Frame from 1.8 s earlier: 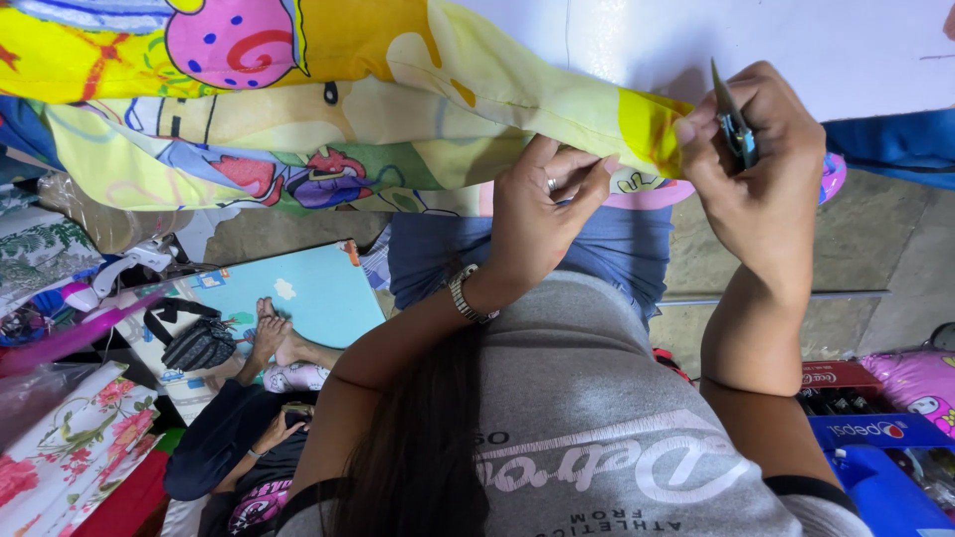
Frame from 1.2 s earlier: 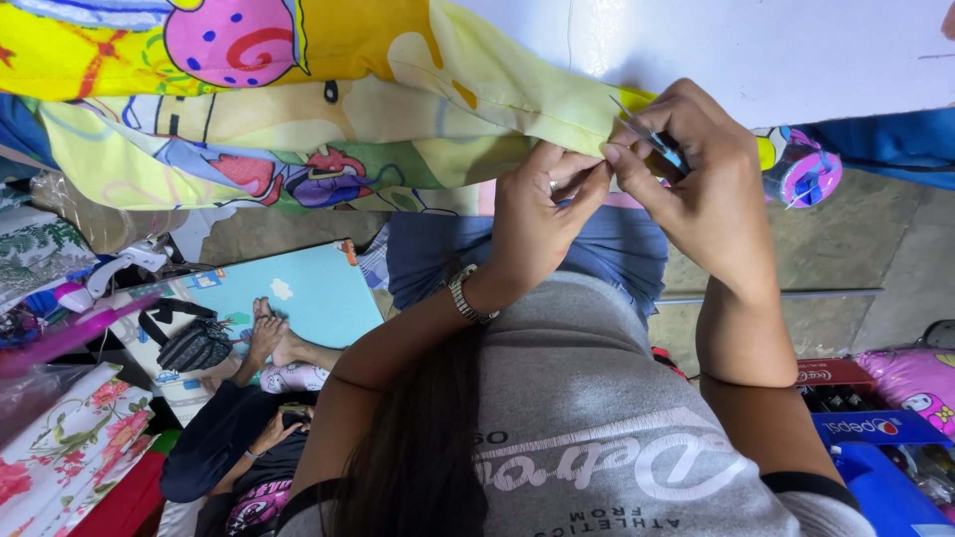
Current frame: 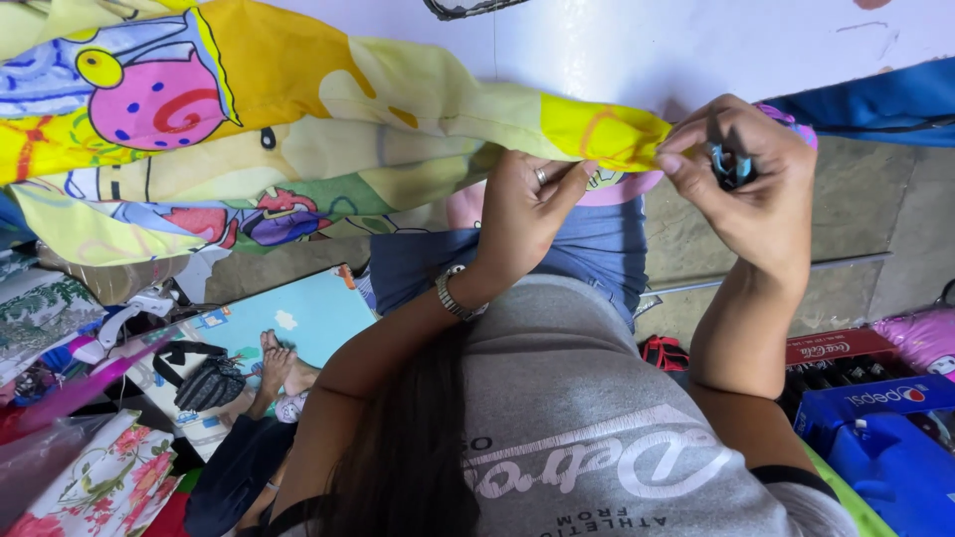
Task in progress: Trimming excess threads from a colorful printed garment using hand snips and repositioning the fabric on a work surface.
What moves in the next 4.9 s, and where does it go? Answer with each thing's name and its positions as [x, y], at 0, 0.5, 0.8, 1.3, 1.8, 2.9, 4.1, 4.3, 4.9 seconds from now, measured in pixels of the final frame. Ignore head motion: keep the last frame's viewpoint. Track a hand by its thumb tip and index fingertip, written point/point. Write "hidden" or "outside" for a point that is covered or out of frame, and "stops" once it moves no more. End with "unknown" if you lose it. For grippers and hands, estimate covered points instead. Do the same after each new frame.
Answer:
colorful cartoon-print fabric: [284, 137] [284, 140] [281, 141] [279, 143] [278, 140] [279, 144] [270, 146] [270, 145] [286, 184]
thread snips: [728, 161] [684, 205] [689, 195] [662, 187] [665, 165] [668, 166] [710, 117] [685, 125] [691, 214]
left hand: [596, 162]/[537, 199] [605, 176]/[560, 126] [598, 183]/[554, 120] [592, 184]/[551, 136] [583, 176]/[540, 116] [572, 162]/[559, 78] [577, 183]/[567, 106] [590, 192]/[574, 108] [543, 220]/[531, 230]
right hand: [659, 150]/[668, 157] [611, 203]/[627, 189] [616, 182]/[642, 173] [602, 182]/[625, 190] [613, 168]/[627, 177] [601, 156]/[616, 152] [668, 93]/[667, 100] [626, 125]/[637, 105] [630, 208]/[655, 208]

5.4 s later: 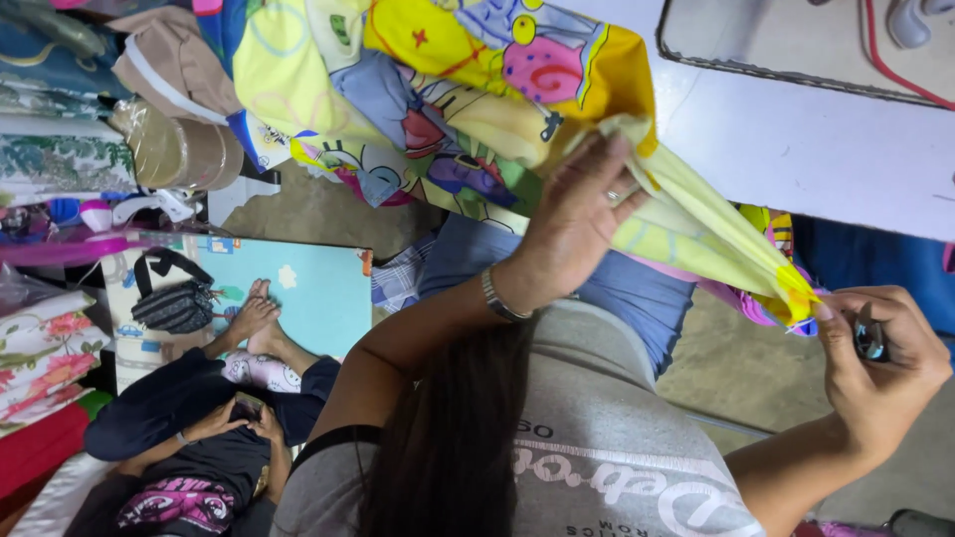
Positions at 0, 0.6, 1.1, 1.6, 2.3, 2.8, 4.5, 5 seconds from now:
colorful cartoon-print fabric: [485, 119] [529, 139] [499, 89] [466, 106] [511, 108] [540, 126] [516, 120] [525, 101]
thread snips: [868, 336] [908, 353] [952, 350] [725, 280] [869, 342] [888, 330] hidden hidden
left hand: [615, 151]/[635, 137] [458, 57]/[477, 26] [572, 86]/[567, 47] [627, 165]/[641, 143] [606, 50]/outside outside outside/[383, 6] unknown
right hand: [826, 293]/[831, 313] [862, 325]/[860, 330] [922, 301]/[937, 307] [660, 243]/[676, 242] [822, 303]/[827, 318] [849, 303]/[852, 315] unknown

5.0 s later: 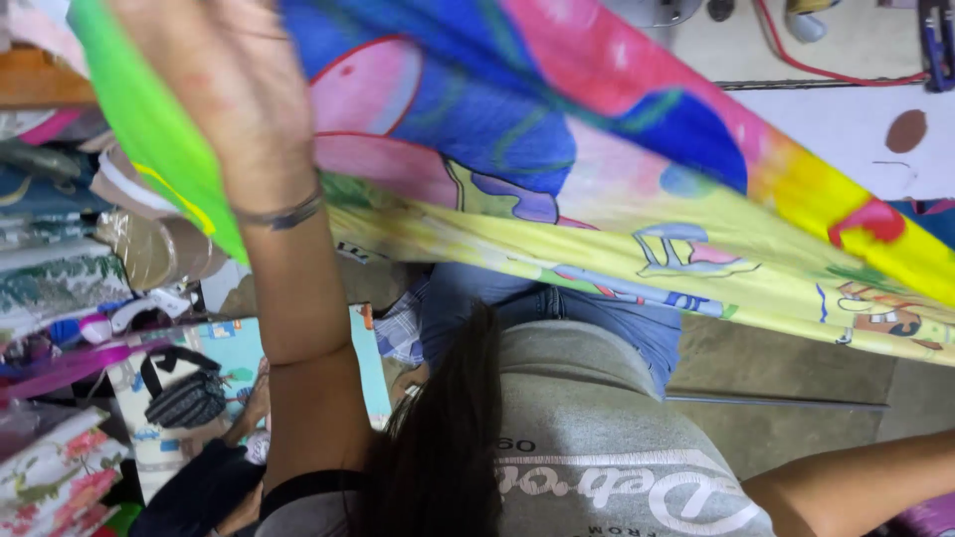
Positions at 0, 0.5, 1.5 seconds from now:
colorful cartoon-print fabric: [471, 177] [476, 157] [428, 152]
thread snips: hidden [922, 268] [722, 162]

